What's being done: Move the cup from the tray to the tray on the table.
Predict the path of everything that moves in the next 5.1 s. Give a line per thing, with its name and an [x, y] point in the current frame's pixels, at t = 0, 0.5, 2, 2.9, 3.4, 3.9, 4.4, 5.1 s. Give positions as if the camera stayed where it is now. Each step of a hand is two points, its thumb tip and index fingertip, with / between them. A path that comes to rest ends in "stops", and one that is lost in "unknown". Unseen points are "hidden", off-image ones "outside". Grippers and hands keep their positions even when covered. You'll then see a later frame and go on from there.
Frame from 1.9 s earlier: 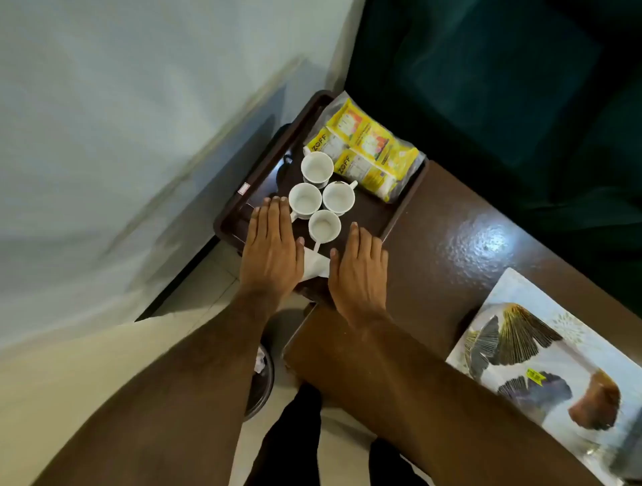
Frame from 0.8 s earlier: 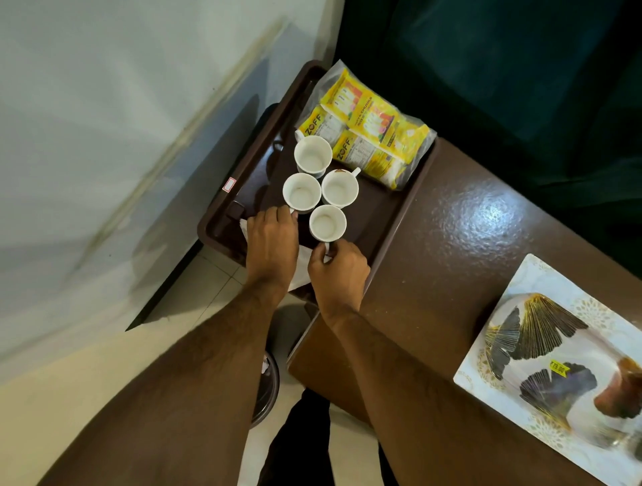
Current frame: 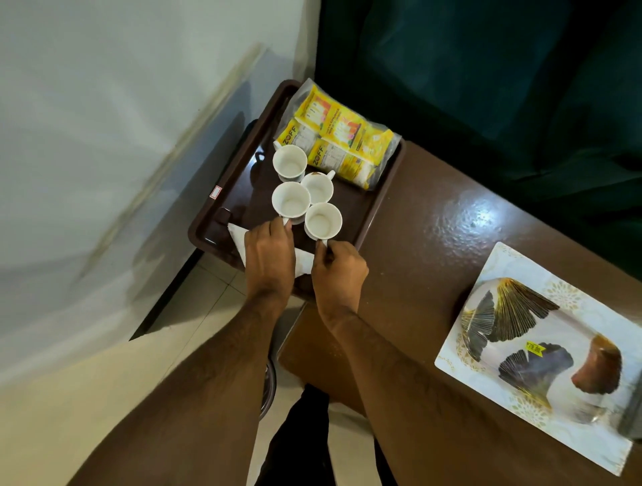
white cup: [291, 201] [393, 224] [532, 360] [525, 360] [523, 359] [534, 361] stops
white cup: [323, 221] [423, 243] [560, 373] [553, 378] [553, 378] [568, 383] stops
left hand: [283, 223]/[280, 230] [379, 248]/[372, 255] [520, 382]/[509, 381] [516, 380]/[506, 381] [517, 381]/[504, 377] [535, 369]/[513, 352] [495, 304]/[477, 270] [307, 186]/[298, 167]
right hand: [325, 244]/[321, 257] [426, 269]/[420, 282] [563, 398]/[559, 407] [552, 401]/[550, 411] [551, 400]/[549, 409] [590, 396]/[600, 403] [547, 333]/[574, 318] [374, 208]/[384, 187]

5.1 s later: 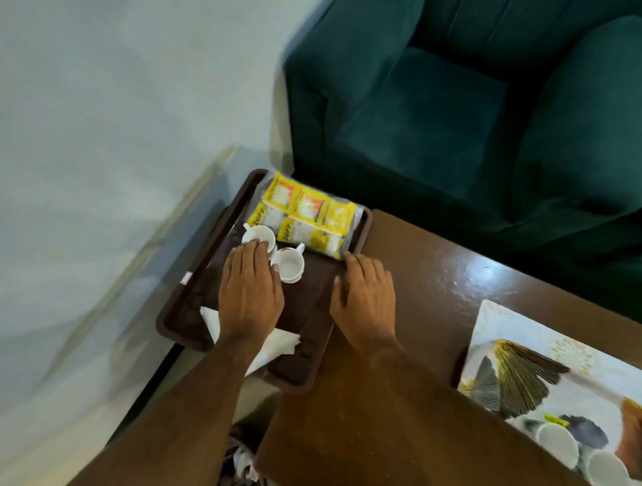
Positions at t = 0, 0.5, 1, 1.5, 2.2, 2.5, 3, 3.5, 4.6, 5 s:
white cup: [260, 238] [260, 238] [263, 244] [260, 245] [260, 253] [269, 248] [366, 259] [510, 315] [565, 388] [558, 398]
white cup: [288, 265] [288, 265] [290, 264] [288, 264] [292, 264] [305, 258] [407, 269] [555, 330] [608, 408] [611, 414]
left hand: [268, 264]/[259, 246] [242, 262]/[247, 224] [239, 260]/[241, 238] [253, 266]/[250, 273] [256, 277]/[254, 279] [270, 271]/[267, 276] [361, 285]/[358, 294] [502, 344]/[492, 342] [537, 396]/[532, 392] [506, 382]/[530, 365]
right hand: [339, 278]/[348, 256] [310, 269]/[306, 240] [309, 264]/[307, 245] [312, 269]/[310, 255] [308, 285]/[309, 284] [318, 282]/[321, 281] [415, 295]/[417, 297] [554, 357]/[559, 361] [618, 435]/[622, 435] [638, 431]/[630, 414]

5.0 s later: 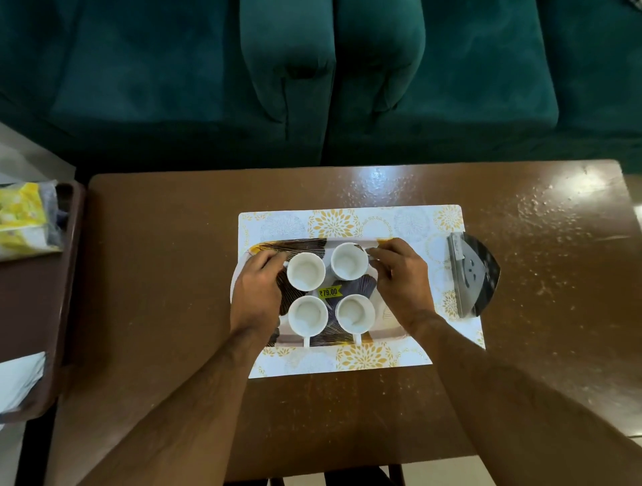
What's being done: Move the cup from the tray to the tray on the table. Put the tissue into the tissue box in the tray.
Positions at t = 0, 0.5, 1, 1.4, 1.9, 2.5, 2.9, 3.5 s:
left hand: [261, 282]/[281, 254] [278, 259]/[295, 241] [282, 259]/[303, 235] [282, 259]/[304, 236] [283, 260]/[306, 236] [286, 245]/[299, 227] [272, 246]/[263, 219] [107, 270]/[80, 239]
right hand: [380, 262]/[370, 252] [380, 253]/[363, 244] [368, 245]/[348, 241] [367, 247]/[348, 241] [367, 251]/[346, 243] [373, 248]/[346, 229] [332, 226]/[338, 205] [152, 248]/[170, 210]

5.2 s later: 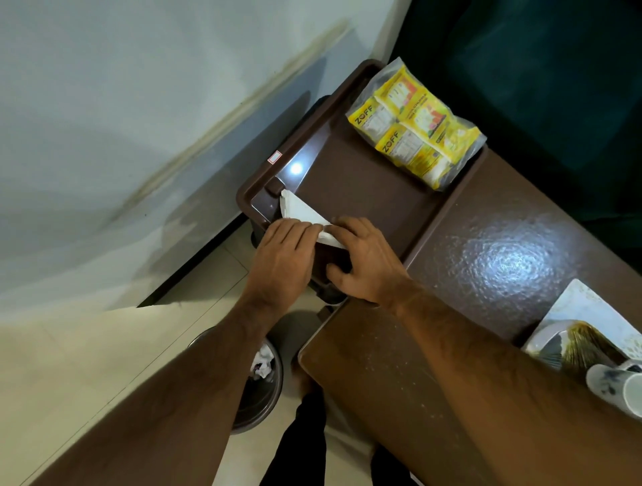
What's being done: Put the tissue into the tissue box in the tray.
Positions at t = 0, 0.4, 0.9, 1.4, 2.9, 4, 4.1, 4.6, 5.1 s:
folded white tissue: [306, 218] [335, 212] [341, 219] [345, 218] outside outside outside outside outside
left hand: [312, 248]/[310, 229] [333, 231]/[309, 184] [322, 227]/[318, 206] [326, 225]/[322, 208] outside outside outside outside outside
right hand: [327, 268]/[329, 229] [354, 228]/[353, 221] [367, 235]/[361, 224] [364, 237]/[362, 220] outside outside outside outside outside

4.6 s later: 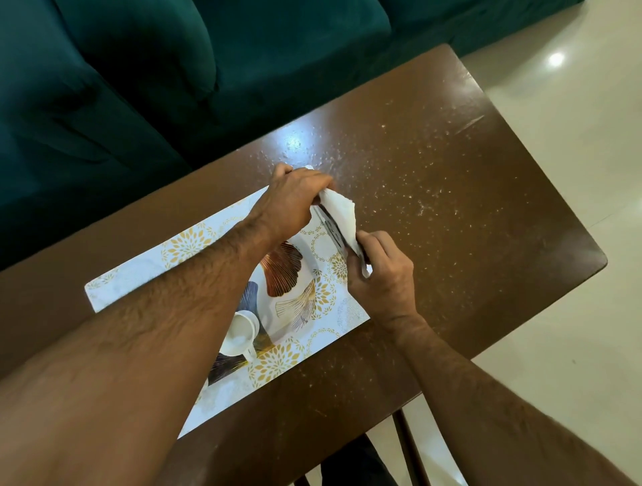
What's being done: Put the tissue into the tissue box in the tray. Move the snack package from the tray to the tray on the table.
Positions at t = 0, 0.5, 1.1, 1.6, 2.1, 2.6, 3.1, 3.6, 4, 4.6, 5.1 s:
folded white tissue: [341, 216] [342, 221] [342, 218] [339, 218] [333, 216] [290, 232] [290, 232] hidden hidden hidden hidden
left hand: [302, 199]/[328, 194] [298, 190]/[318, 183] [298, 184]/[311, 181] [294, 192]/[311, 183] [290, 201]/[304, 178] [216, 223]/[191, 182] outside outside outside outside outside
right hand: [357, 249]/[359, 236] [362, 257]/[362, 245] [364, 254]/[364, 249] [363, 255]/[364, 249] [357, 247]/[366, 236] [284, 233]/[307, 185] [49, 317]/[64, 253] outside outside outside outside

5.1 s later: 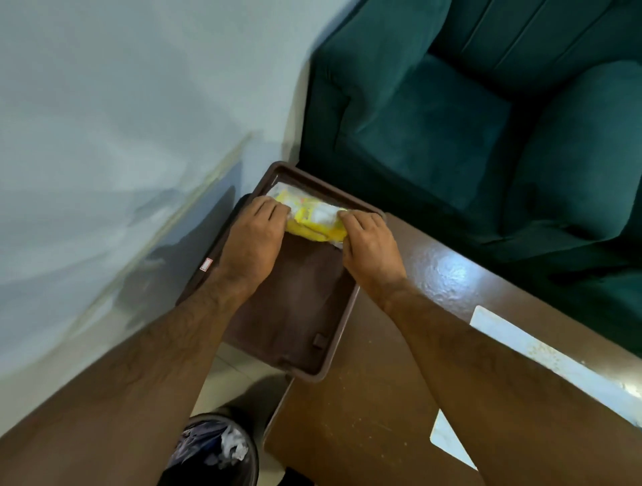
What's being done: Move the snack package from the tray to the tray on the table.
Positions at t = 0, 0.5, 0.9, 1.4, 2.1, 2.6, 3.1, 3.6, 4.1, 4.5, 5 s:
clear plastic zip bag: [311, 214] [325, 223] [338, 220] [309, 229] [308, 214] [313, 243] [301, 259] [308, 273] [272, 283] [230, 331] [126, 441]
yellow snack packets: [312, 220] [316, 224] [327, 246] [312, 269] stops
left hand: [281, 215]/[283, 209] [270, 199]/[277, 194] [252, 179]/[272, 165] [256, 153]/[263, 153] [258, 179]/[249, 192] [262, 207]/[235, 200] [263, 224]/[251, 224] [280, 276]/[269, 265] [264, 279]/[273, 274] [220, 326]/[219, 303] [122, 445]/[120, 435]
right hand: [351, 240]/[344, 215] [384, 216]/[367, 189] [401, 177]/[386, 154] [332, 229]/[338, 167] [379, 186]/[401, 164] [357, 242]/[380, 221] [335, 257]/[364, 204] [341, 274]/[342, 270] [277, 280]/[284, 268] [231, 356]/[236, 308] [141, 461]/[125, 423]

